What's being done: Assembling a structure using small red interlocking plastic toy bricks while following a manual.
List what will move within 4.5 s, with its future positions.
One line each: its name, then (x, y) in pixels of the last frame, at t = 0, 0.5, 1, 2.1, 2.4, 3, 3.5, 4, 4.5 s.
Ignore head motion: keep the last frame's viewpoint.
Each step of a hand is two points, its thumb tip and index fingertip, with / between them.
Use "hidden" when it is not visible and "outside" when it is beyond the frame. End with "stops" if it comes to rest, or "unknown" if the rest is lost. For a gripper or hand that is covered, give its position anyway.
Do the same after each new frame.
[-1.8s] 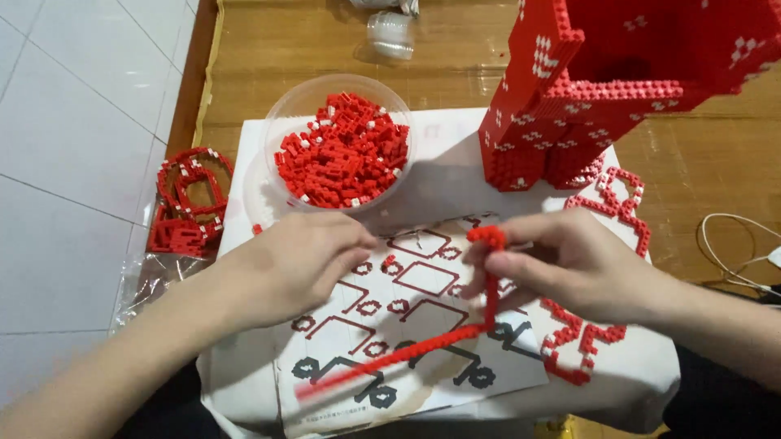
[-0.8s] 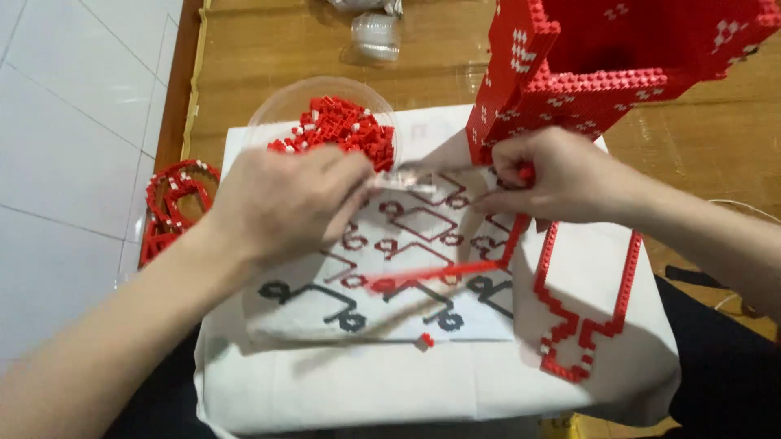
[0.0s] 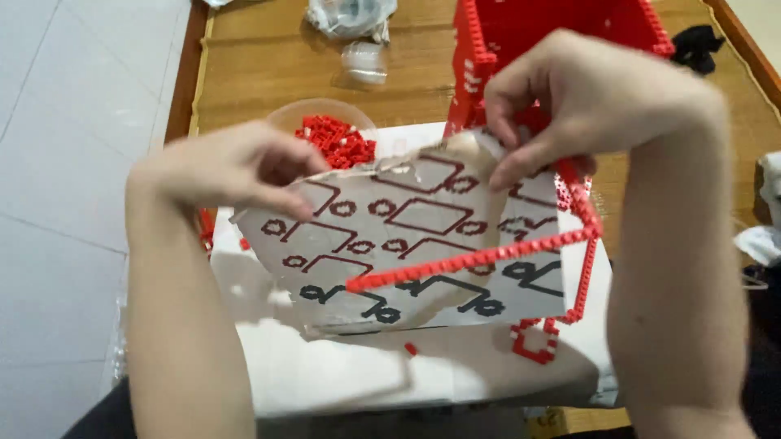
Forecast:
U-shaped red brick strip: (578, 201) (517, 250) (593, 293) (589, 301) (573, 258) (474, 245) (469, 228) (441, 206) (423, 209)
stained paper instruction manual: (409, 241) (355, 244) (363, 266) (392, 269) (376, 291) (383, 290) stops
small red brick: hidden hidden hidden hidden hidden hidden (280, 156) (397, 221) (398, 206)
left hand: (315, 213)/(318, 205) (249, 199)/(254, 181) (213, 229)/(223, 224) (277, 275)/(302, 202) (305, 272)/(307, 237) (339, 189)/(334, 166) (279, 142)/(287, 133) (375, 214)/(377, 221) (409, 214)/(379, 205)
right hand: (499, 184)/(524, 158) (476, 215)/(464, 148) (522, 263)/(493, 234) (530, 287)/(498, 232) (531, 245)/(518, 185) (436, 226)/(436, 186) (416, 171)/(423, 171) (408, 255)/(418, 197) (428, 205)/(429, 193)

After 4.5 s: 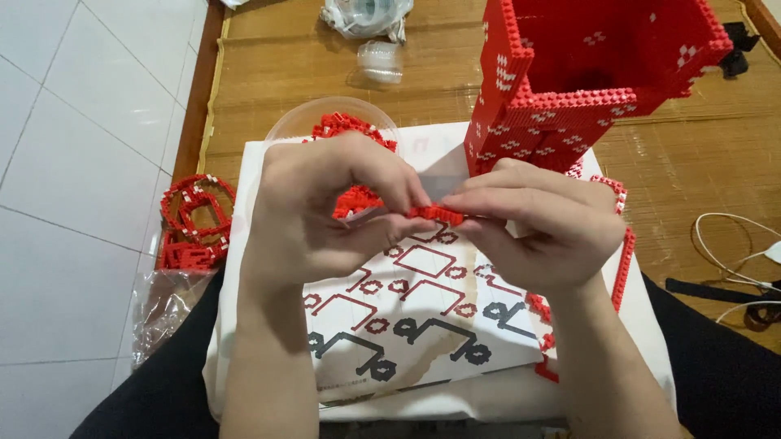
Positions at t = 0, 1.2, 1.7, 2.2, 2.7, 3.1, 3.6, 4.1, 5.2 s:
U-shaped red brick strip: (449, 217) (463, 179) (473, 230) (469, 247) (483, 221) (484, 224) (483, 228) (481, 230) (466, 240)
small red brick: (422, 213) (429, 230) (429, 169) (455, 192) (425, 162) (422, 178) (430, 183) (428, 190) (418, 192)
left hand: (434, 223)/(401, 212) (422, 227)/(422, 214) (451, 200)/(456, 145) (469, 209)/(463, 193) (440, 183)/(439, 141) (447, 204)/(441, 165) (449, 203)/(436, 175) (440, 211)/(427, 185) (438, 212)/(421, 156)
right hand: (452, 212)/(455, 198) (484, 162)/(481, 162) (440, 167)/(443, 164) (495, 139)/(478, 128) (469, 168)/(449, 155) (472, 183)/(466, 161) (465, 193)/(463, 169) (463, 197)/(462, 169) (457, 207)/(457, 199)

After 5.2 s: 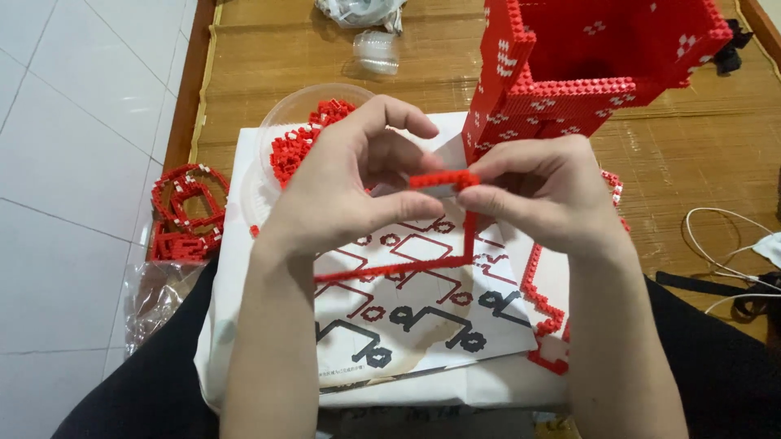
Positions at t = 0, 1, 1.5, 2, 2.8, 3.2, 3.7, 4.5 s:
U-shaped red brick strip: (470, 232) (562, 253) (614, 265) (612, 265) (590, 224) (584, 220) (583, 259) (592, 212)
stained paper instruction manual: (400, 295) (419, 298) (449, 298) (456, 304) (419, 265) (421, 282) (441, 299) (403, 284)
left hand: (442, 203)/(426, 145) (428, 244)/(399, 244) (408, 243)/(374, 262) (409, 253)/(358, 270) (400, 227)/(383, 239) (394, 247)/(387, 255) (391, 250)/(382, 264) (343, 142)/(351, 143)
right hand: (461, 198)/(461, 190) (482, 236)/(509, 219) (568, 239)/(544, 187) (578, 249)/(551, 195) (690, 236)/(622, 191) (633, 233)/(599, 199) (553, 201)/(588, 194) (586, 177)/(591, 177)

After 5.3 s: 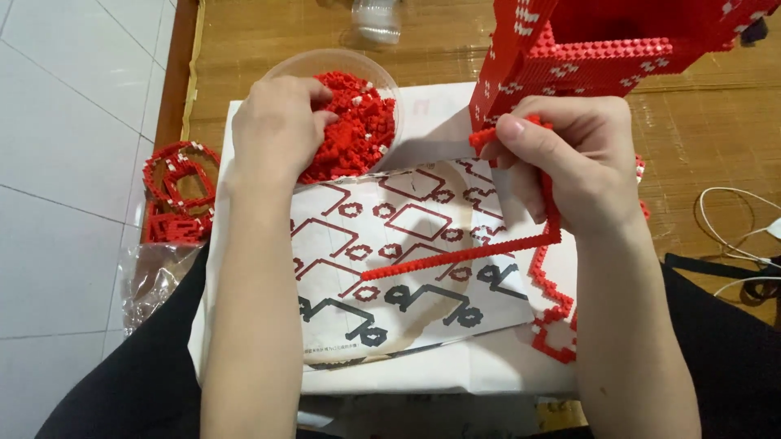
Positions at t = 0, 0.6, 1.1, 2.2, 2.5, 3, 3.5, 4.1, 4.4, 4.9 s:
U-shaped red brick strip: (549, 201) (542, 202) (504, 199) (529, 204) (524, 204) stops
small red brick: hidden hidden hidden hidden hidden hidden hidden hidden (298, 88) (382, 103)
left hand: (330, 113)/(329, 95) (281, 120)/(327, 107) (296, 85)/(319, 83) (295, 84)/(314, 79) (283, 117)/(320, 88) (304, 97)/(318, 89) (285, 102)/(315, 74) (306, 129)/(317, 119) (285, 98)/(306, 81) (374, 110)/(375, 101)
right hand: (502, 120)/(488, 158) (491, 123)/(481, 164) (467, 119)/(445, 146) (484, 124)/(438, 133) (475, 128)/(434, 146) (475, 126)/(456, 175) (473, 128)/(446, 164) (474, 131)/(427, 146) (474, 129)/(427, 148) (487, 117)/(446, 155)

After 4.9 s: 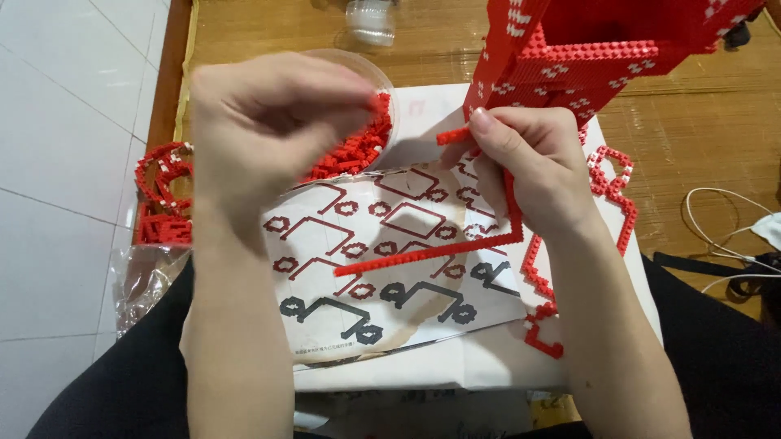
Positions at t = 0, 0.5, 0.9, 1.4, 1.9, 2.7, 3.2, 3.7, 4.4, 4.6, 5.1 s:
U-shaped red brick strip: (512, 205) (528, 204) (533, 204) (531, 201) (529, 204) (524, 205) (515, 210) (519, 215) (510, 218) (504, 219) (513, 214)
small red brick: (377, 104) (460, 128) (466, 128) (465, 124) (463, 123) (458, 123) (448, 127) (451, 130) (447, 128) (445, 125) (454, 133)
left hand: (369, 110)/(370, 102) (457, 137)/(455, 127) (452, 138)/(452, 137) (455, 133)/(454, 136) (456, 135)/(452, 137) (453, 133)/(448, 137) (450, 140)/(438, 143) (450, 153)/(440, 145) (446, 149)/(437, 146) (444, 146)/(434, 146) (453, 157)/(442, 151)
right hand: (478, 117)/(439, 154) (517, 113)/(470, 122) (519, 111)/(468, 121) (521, 106)/(469, 117) (517, 106)/(466, 115) (508, 106)/(459, 116) (496, 113)/(453, 121) (502, 114)/(459, 122) (489, 118)/(450, 120) (484, 117)/(449, 121) (501, 121)/(459, 127)

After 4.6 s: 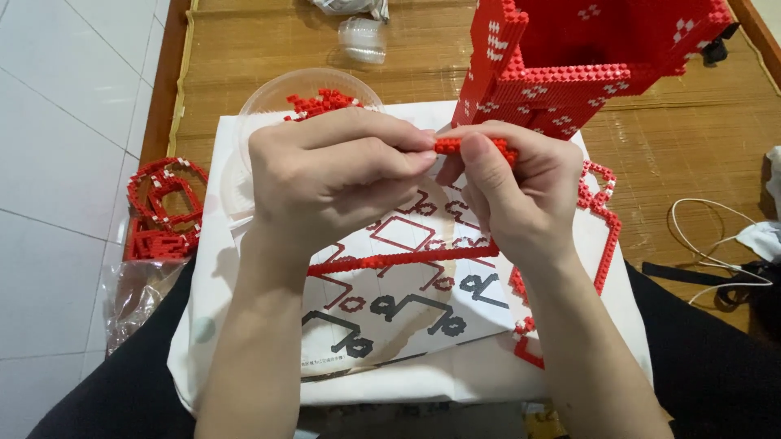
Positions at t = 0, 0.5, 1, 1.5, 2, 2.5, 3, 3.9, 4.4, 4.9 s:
U-shaped red brick strip: (493, 235) (501, 231) (491, 231) (527, 251) (531, 261) (511, 251) (510, 223) (497, 274) (495, 264) (516, 273)
stained paper instruction manual: (381, 276) (381, 276) (381, 276) (381, 276) (381, 276) (381, 276) (381, 276) (371, 303) (399, 319) (409, 335)
red and white brick outline with two loops: (567, 260) (567, 260) (567, 260) (567, 260) (567, 260) (567, 260) (567, 260) (610, 263) (618, 255) (618, 255)
small red brick: (434, 146) (443, 155) (438, 142) (479, 184) (480, 200) (457, 175) hidden hidden hidden hidden
left hand: (434, 166)/(425, 166) (442, 177)/(432, 172) (435, 155)/(423, 163) (461, 201)/(472, 200) (460, 217)/(469, 217) (452, 182)/(442, 191) (455, 211)/(466, 181) (288, 302)/(240, 227) (415, 258)/(405, 228) (424, 317)/(414, 254)
right hand: (472, 138)/(439, 141) (488, 142)/(448, 147) (470, 141)/(442, 138) (513, 188)/(486, 171) (514, 202)/(487, 184) (480, 186)/(460, 167) (473, 195)/(468, 195) (422, 266)/(433, 264) (429, 277)/(425, 261) (436, 285)/(444, 260)

